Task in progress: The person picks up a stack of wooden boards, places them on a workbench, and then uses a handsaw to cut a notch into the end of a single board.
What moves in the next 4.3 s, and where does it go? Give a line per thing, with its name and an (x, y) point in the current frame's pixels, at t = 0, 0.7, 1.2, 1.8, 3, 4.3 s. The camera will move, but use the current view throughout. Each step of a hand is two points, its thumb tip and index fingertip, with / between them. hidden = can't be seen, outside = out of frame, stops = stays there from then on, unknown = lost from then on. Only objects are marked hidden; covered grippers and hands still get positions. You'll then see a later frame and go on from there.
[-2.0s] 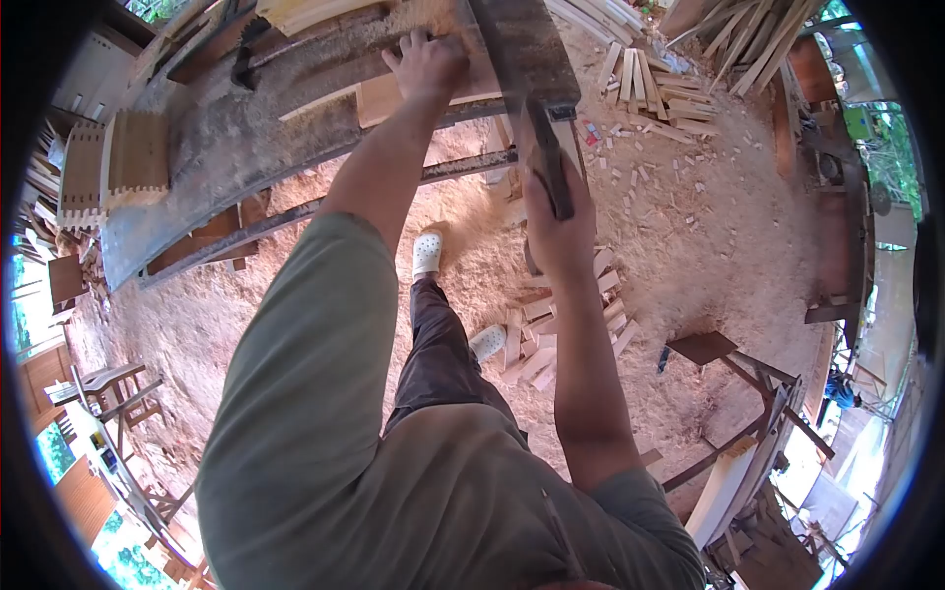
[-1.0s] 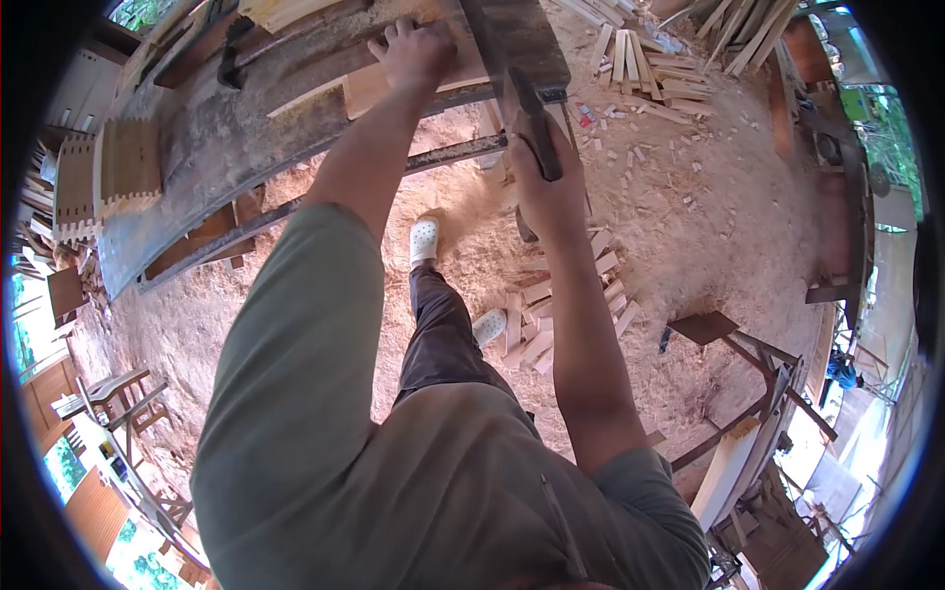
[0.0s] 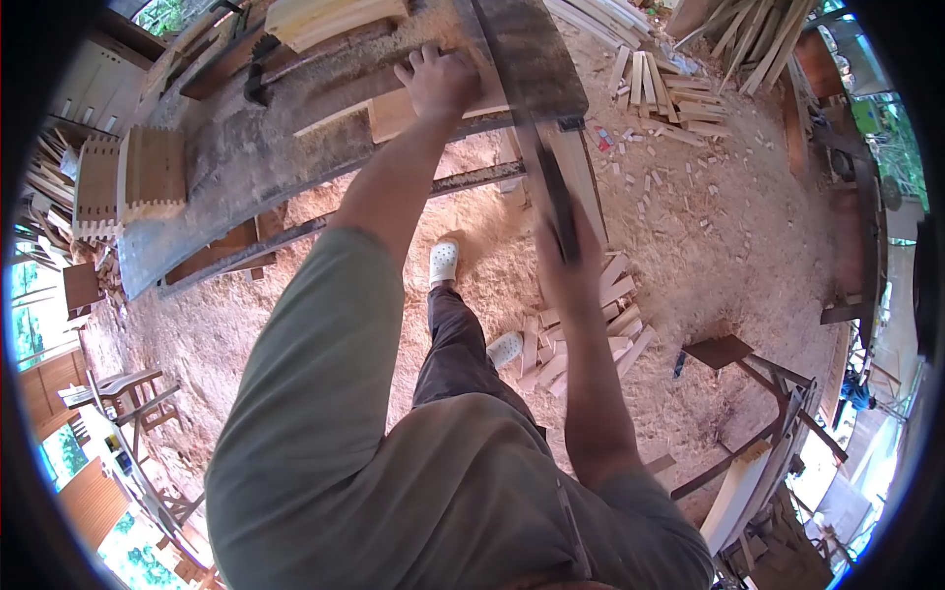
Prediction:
handsaw with dark handle: (533, 136) (525, 96) (553, 189) (519, 87) (559, 123) (587, 198)
short tan wooden board: (433, 105) (434, 103) (432, 101) (433, 105) (157, 151) (129, 172)
short pale wooden board: (328, 10) (328, 10) (328, 10) (328, 10) (328, 10) outside
left hand: (459, 60)/(446, 66) (458, 63)/(445, 63) (459, 55)/(443, 61) (459, 58)/(445, 68) (172, 191)/(155, 182) (365, 7)/outside
right hand: (542, 227)/(556, 194) (538, 192)/(549, 163) (564, 279)/(584, 241) (539, 172)/(549, 143) (557, 216)/(546, 227) (526, 345)/(569, 321)

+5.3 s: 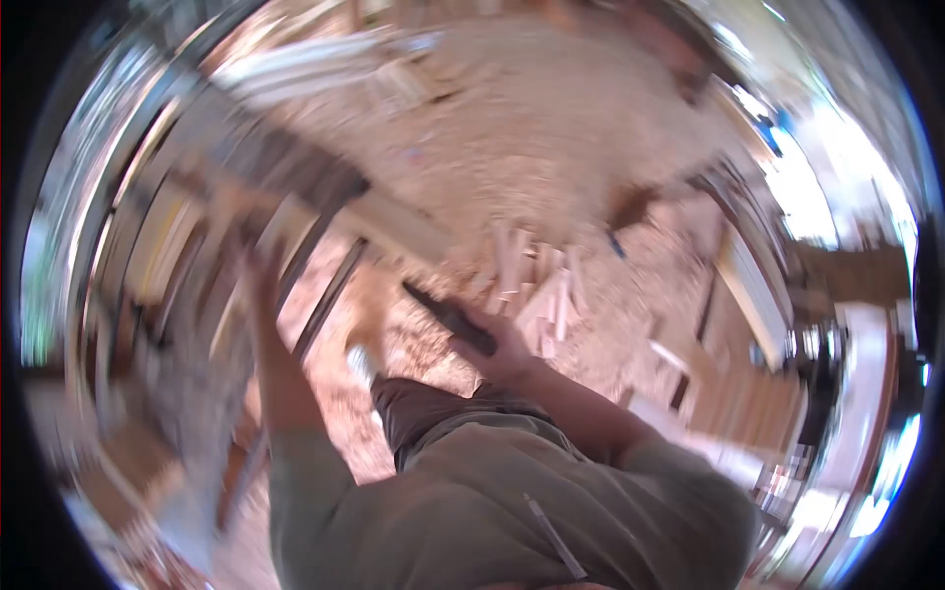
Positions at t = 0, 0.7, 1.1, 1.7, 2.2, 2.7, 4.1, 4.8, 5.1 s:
handsaw with dark handle: (421, 295) (387, 269) (406, 278) (342, 238) (315, 227) (317, 222) (429, 290) (327, 226) (388, 262)
left hand: (279, 239)/(253, 223) (276, 205)/(248, 233) (276, 204)/(247, 233) (278, 202)/(251, 234) (243, 216)/(244, 230) stops
right hand: (450, 346)/(451, 300) (444, 322)/(440, 279) (468, 332)/(461, 288) (398, 287)/(393, 251) (371, 273)/(366, 236) (366, 263)/(360, 230) (504, 353)/(493, 319) (392, 277)/(385, 246) (459, 323)/(454, 286)

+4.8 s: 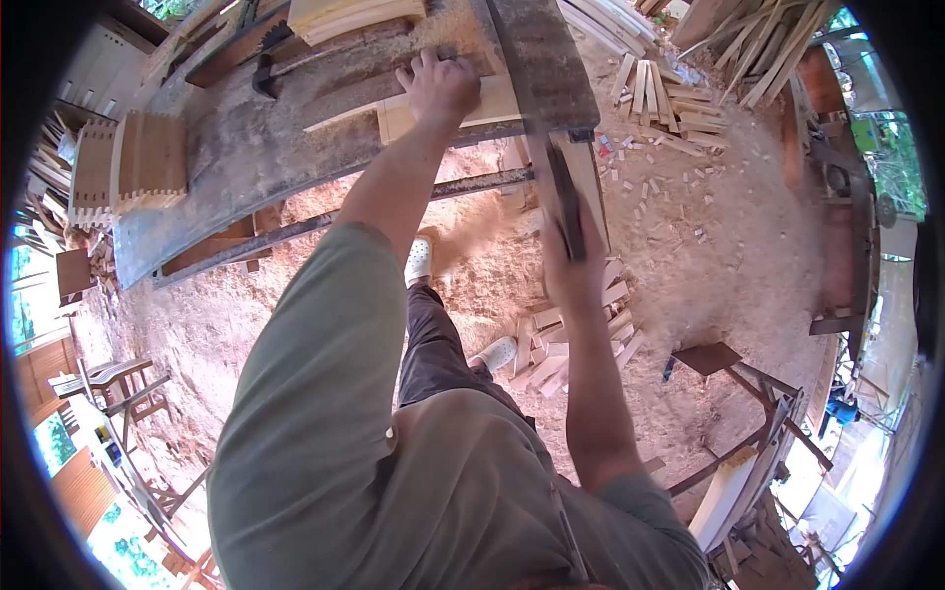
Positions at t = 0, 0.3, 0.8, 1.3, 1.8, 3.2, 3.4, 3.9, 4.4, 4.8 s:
handsaw with dark handle: (542, 140) (554, 222) (550, 195) (535, 119) (530, 99) (589, 296) (572, 279) (555, 253) (558, 234) (558, 228)
left hand: (458, 61)/(444, 68) (459, 61)/(445, 68) (459, 61)/(443, 68) (458, 63)/(442, 69) (459, 58)/(442, 68) (459, 123)/(447, 118) (467, 106)/(449, 103) (504, 71)/(451, 63) (507, 65)/(468, 65) (502, 68)/(451, 59)
right hand: (553, 240)/(569, 208) (560, 330)/(583, 296) (559, 305)/(579, 271) (546, 207)/(565, 174) (537, 186)/(552, 153) (583, 391)/(607, 356) (571, 372)/(594, 335) (556, 351)/(586, 311) (564, 327)/(589, 287) (567, 321)/(589, 283)

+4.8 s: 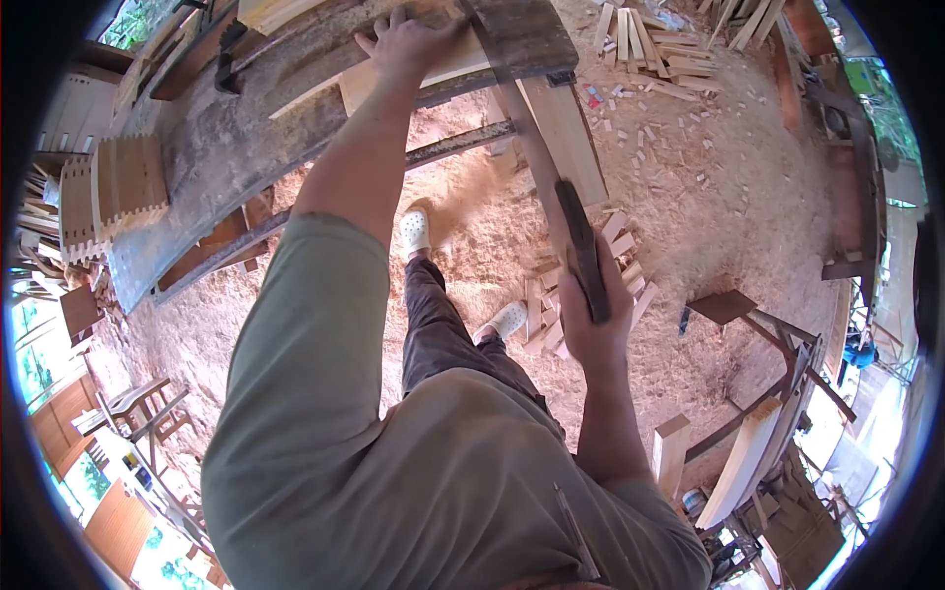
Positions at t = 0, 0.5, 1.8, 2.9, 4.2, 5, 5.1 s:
handsaw with dark handle: (543, 174) (555, 193) (516, 88) (513, 90) (502, 56) (556, 246) (551, 218)
left hand: (465, 21)/(412, 21) (429, 10)/(412, 25) (425, 15)/(410, 23) stops
right hand: (565, 275)/(586, 231) (573, 298)/(590, 255) (532, 172)/(549, 140) (533, 180)/(547, 146) (524, 147)/(545, 106) (575, 366)/(596, 323) (573, 326)/(591, 280)

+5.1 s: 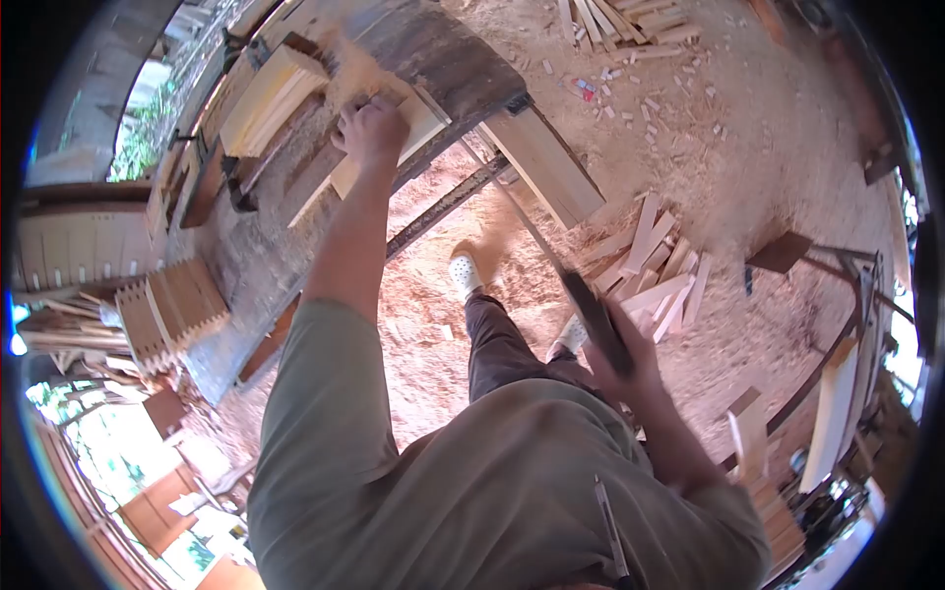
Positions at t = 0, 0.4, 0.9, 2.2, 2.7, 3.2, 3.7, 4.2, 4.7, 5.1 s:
handsaw with dark handle: (543, 248) (538, 246) (495, 148) (671, 205) (561, 146) (549, 146) (573, 140) (565, 192) (553, 203) (518, 198)
short pale wooden board: (387, 142) (386, 142) (386, 141) (374, 208) (185, 286) (168, 304) (164, 311) stops
short yellowish wooden board: (263, 96) (263, 96) (263, 96) (263, 96) (263, 96) (263, 96) (263, 96) (349, 111) (392, 141) (390, 140)
left hand: (377, 99)/(367, 110) (374, 101)/(366, 112) (375, 96)/(369, 107) (418, 210)/(395, 193) (206, 278)/(188, 284) (169, 296)/(161, 306) (162, 189)/(153, 197) (359, 146)/(342, 132) (409, 158)/(389, 158) (386, 83)/(379, 97)
right hand: (590, 343)/(598, 295) (580, 340)/(590, 293) (537, 229)/(547, 183) (674, 271)/(656, 274) (599, 222)/(580, 227) (581, 235)/(573, 242) (593, 245)/(587, 244) (582, 345)/(590, 326) (604, 311)/(613, 256) (566, 296)/(579, 241)

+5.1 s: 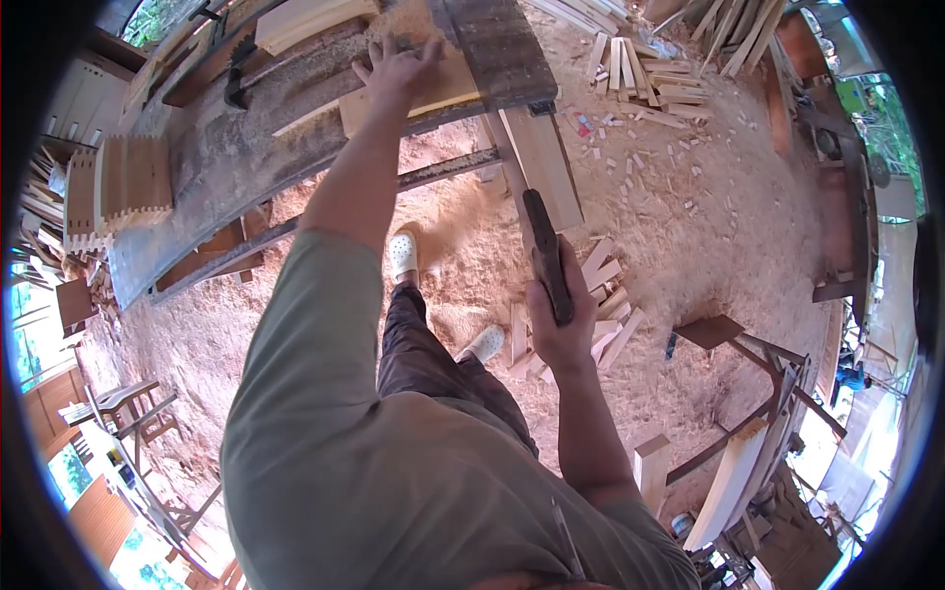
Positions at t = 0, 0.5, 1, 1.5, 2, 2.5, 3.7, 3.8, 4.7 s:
handsaw with dark handle: (520, 184) (523, 205) (509, 160) (496, 120) (528, 232) (536, 238) (493, 98) (486, 87) (528, 210)
left hand: (434, 38)/(414, 49) (456, 54)/(408, 55) (460, 57)/(412, 57) (442, 62)/(418, 71) (411, 54)/(397, 56) (409, 56)/(398, 57) (409, 57)/(397, 61) (407, 57)/(396, 62) (407, 66)/(401, 71)
right hand: (533, 288)/(559, 243) (533, 301)/(562, 257) (523, 246)/(551, 205) (512, 215)/(534, 181) (537, 336)/(561, 293) (551, 330)/(575, 285) (508, 180)/(525, 148) (506, 181)/(524, 147) (547, 308)/(564, 269)

